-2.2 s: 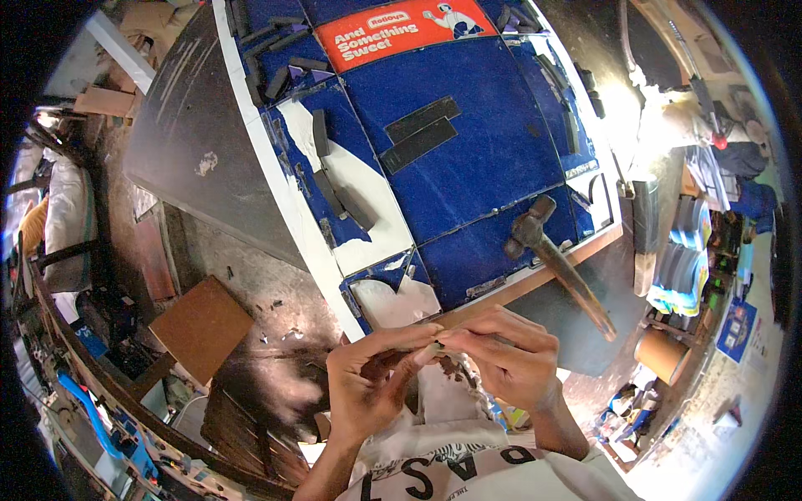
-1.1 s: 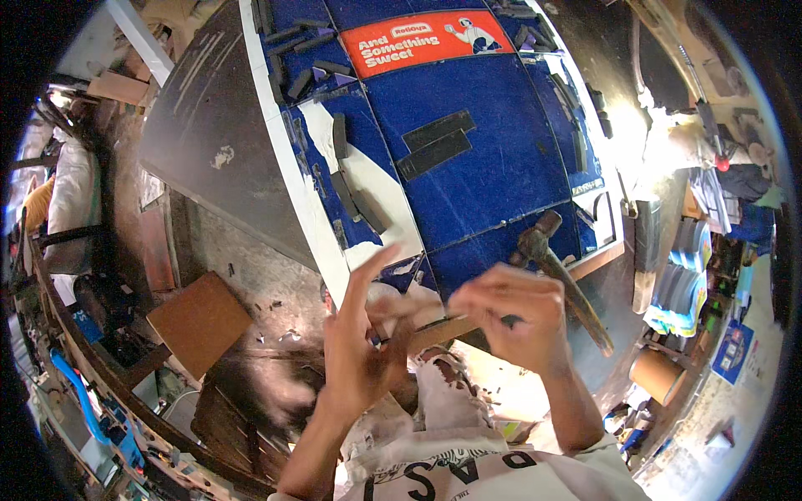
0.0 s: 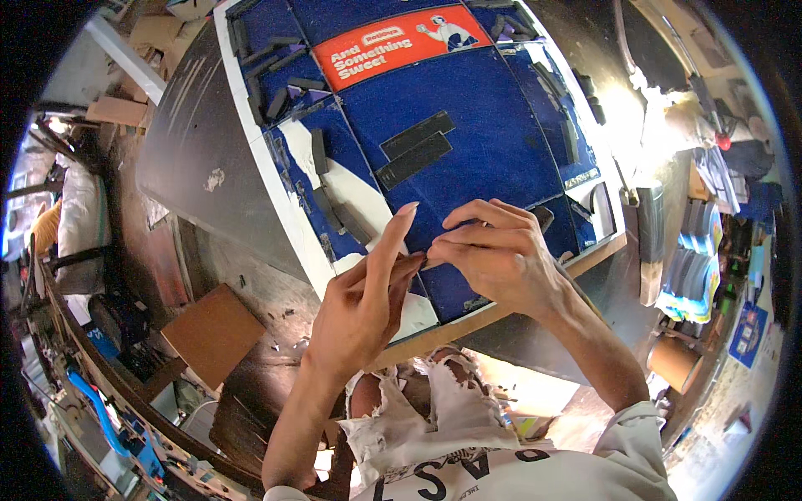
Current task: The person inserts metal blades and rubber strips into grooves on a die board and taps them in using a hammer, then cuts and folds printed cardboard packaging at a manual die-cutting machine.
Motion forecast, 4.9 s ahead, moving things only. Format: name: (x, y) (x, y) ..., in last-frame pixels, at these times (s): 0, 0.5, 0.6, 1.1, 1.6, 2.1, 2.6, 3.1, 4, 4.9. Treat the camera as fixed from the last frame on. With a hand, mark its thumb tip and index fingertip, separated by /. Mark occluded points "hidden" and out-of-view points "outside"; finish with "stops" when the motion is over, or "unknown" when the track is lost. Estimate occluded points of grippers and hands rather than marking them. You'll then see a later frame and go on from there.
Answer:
wooden-handled ball-peen hammer: (570, 278) (570, 278) (562, 279) (482, 307) (503, 323) (523, 337) (464, 312) (501, 307) hidden hidden
left hand: (404, 280)/(407, 208) (400, 287)/(412, 249) (404, 284)/(418, 246) (412, 279)/(402, 229) (410, 274)/(384, 215) (331, 321)/(264, 289) (345, 351)/(348, 345) (344, 344)/(359, 349) (226, 443)/(230, 447) (157, 460)/(145, 450)
right hand: (455, 263)/(442, 255) (572, 295)/(593, 273) (570, 320)/(586, 297) (499, 360)/(507, 335) (497, 361)/(509, 338) (501, 365)/(515, 345) (484, 356)/(496, 345) (499, 347)/(510, 334) (560, 217)/(568, 194) (162, 446)/(144, 429)

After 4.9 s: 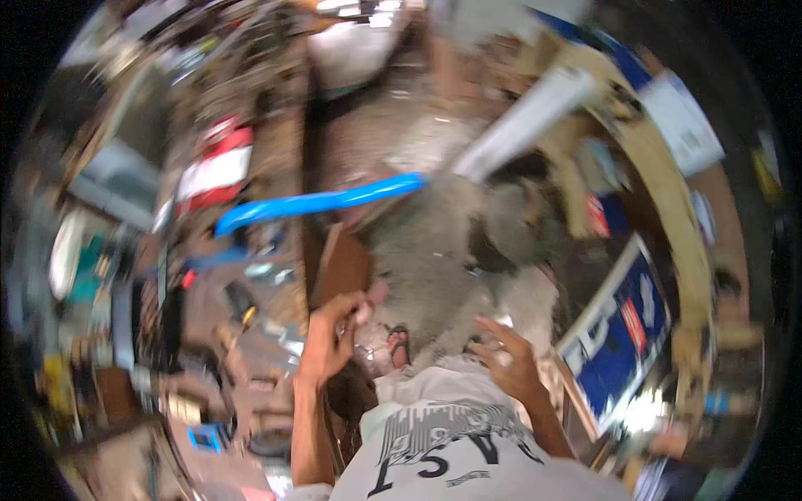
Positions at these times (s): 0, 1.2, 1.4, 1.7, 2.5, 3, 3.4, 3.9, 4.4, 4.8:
wooden-handled ball-peen hammer: hidden (596, 450) (596, 450) (604, 451) (619, 432) (613, 420) (618, 433) (611, 431) (608, 416) (614, 425)
small metal chisel punch: (372, 298) (603, 384) (602, 385) (602, 388) (606, 391) (607, 392) (607, 382) (599, 379) (600, 383) (598, 377)
left hand: (350, 320)/(357, 302) (600, 386)/(603, 389) (600, 385)/(604, 388) (597, 385)/(608, 388) (600, 387)/(613, 388) (602, 389)/(613, 390) (604, 382)/(611, 384) (596, 377)/(602, 379) stops
right hand: (480, 351)/(481, 328) (593, 449)/(600, 453) (593, 450)/(600, 454) (600, 451)/(595, 455) (614, 430)/(620, 430) (607, 428)/(612, 430) (613, 433)/(617, 433) (606, 435)/(610, 433) (602, 424)/(610, 423) (609, 424)/(615, 423)

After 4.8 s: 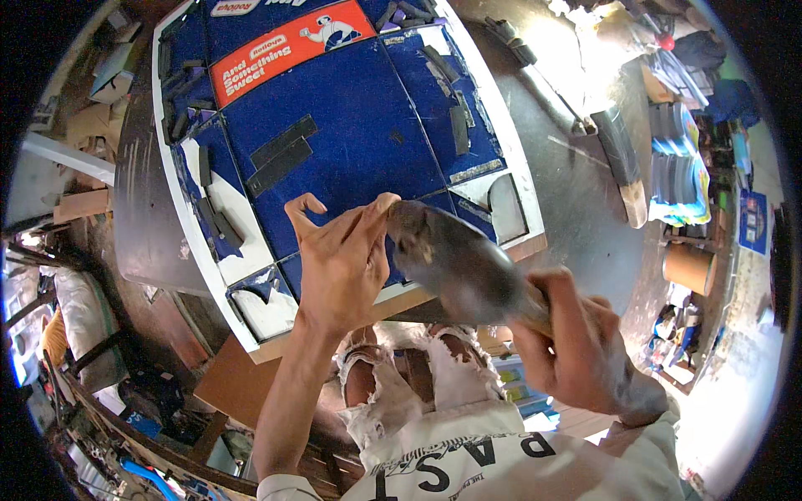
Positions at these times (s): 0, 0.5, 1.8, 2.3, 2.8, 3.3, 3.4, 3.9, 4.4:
wooden-handled ball-peen hammer: (520, 298) (531, 277) (464, 281) (496, 294) (425, 286) (427, 312) (425, 285) (422, 284) (530, 277)
small metal chisel punch: (363, 225) (331, 234) (358, 236) (323, 240) (340, 236) hidden hidden hidden (240, 257)
left hand: (377, 228)/(392, 194) (330, 234)/(338, 227) (341, 240)/(351, 212) (317, 250)/(325, 228) (326, 260)/(337, 223) (326, 251)/(342, 222) (323, 257)/(340, 225) (327, 251)/(338, 221) (267, 253)/(263, 246)
right hand: (497, 317)/(518, 287) (522, 313)/(542, 272) (472, 324)/(484, 269) (483, 336)/(503, 282) (441, 332)/(448, 292) (448, 353)/(455, 308) (448, 332)/(453, 297) (440, 343)/(452, 285) (493, 325)/(518, 272)

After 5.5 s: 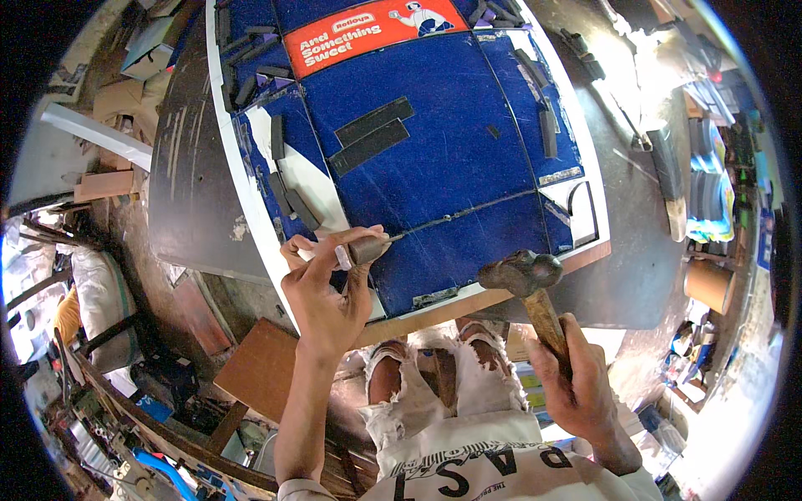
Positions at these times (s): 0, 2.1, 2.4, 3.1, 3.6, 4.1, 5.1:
wooden-handled ball-peen hammer: (543, 316) (457, 324) (519, 318) (505, 329) (488, 324) (432, 398) (490, 343)
small metal chisel punch: (367, 249) (390, 242) (330, 258) (345, 247) (361, 258) stops
left hand: (356, 255)/(370, 232) (371, 269)/(381, 225) (327, 260)/(335, 244) (332, 259)/(348, 229) (333, 270)/(355, 233) (351, 283)/(362, 241) (346, 265)/(353, 236)
right hand: (531, 356)/(553, 324) (466, 363)/(490, 336) (527, 347)/(557, 291) (523, 353)/(539, 303) (516, 349)/(532, 302) (461, 371)/(478, 331) (487, 353)/(503, 322)

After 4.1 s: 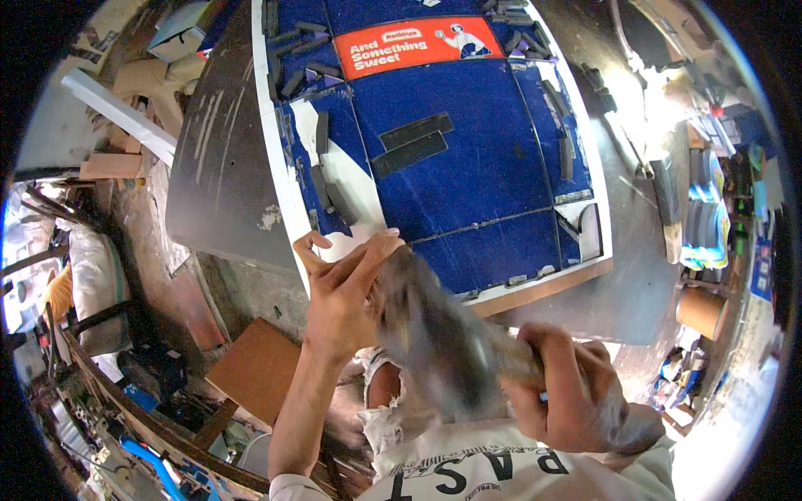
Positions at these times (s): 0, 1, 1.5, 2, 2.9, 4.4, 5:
wooden-handled ball-peen hammer: (501, 357) (491, 330) (649, 266) (643, 261) stops
small metal chisel punch: (388, 255) (385, 252) (383, 68) (404, 81) (496, 176) (424, 216) (424, 216)
black sharpening block with pale end: (667, 208) (667, 208) (667, 208) (667, 208) (667, 208) (667, 208) (719, 210)
left hand: (375, 280)/(393, 239) (375, 261)/(386, 233) (377, 91)/(383, 61) (384, 170)/(364, 155) (493, 192)/(481, 166) (545, 227)/(558, 202) (541, 224)/(549, 191)
right hand: (486, 362)/(504, 324) (504, 350)/(520, 322) (646, 275)/(656, 266) (651, 267)/(658, 254) (619, 239)/(615, 222) (616, 206)/(613, 184) (717, 211)/(727, 185)

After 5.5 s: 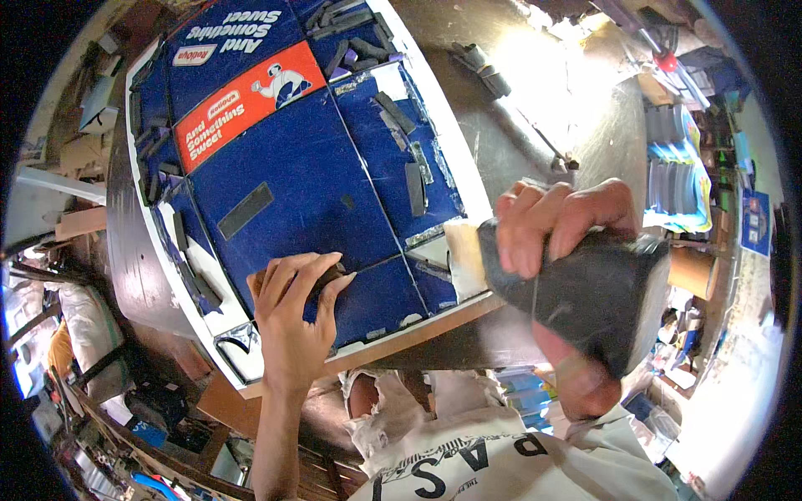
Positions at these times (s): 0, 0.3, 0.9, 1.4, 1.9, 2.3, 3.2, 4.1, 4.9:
black sharpening block with pale end: (570, 286) (530, 308) (654, 192) (603, 193) (603, 193) (603, 193) hidden hidden hidden
left hand: (342, 280)/(335, 259) (344, 279)/(338, 259) (275, 269)/(268, 247) (306, 232)/(293, 215) (333, 280)/(333, 274) (304, 284)/(305, 271) (302, 383)/(294, 376) (149, 471)/(150, 471) (159, 450)/(158, 456)
right hand: (566, 303)/(544, 224) (524, 318)/(494, 259) (640, 170)/(640, 140) (504, 146)/(511, 116) (528, 251)/(526, 238) (449, 360)/(435, 348) (246, 269)/(230, 249) (103, 379)/(100, 372) (144, 445)/(140, 447)

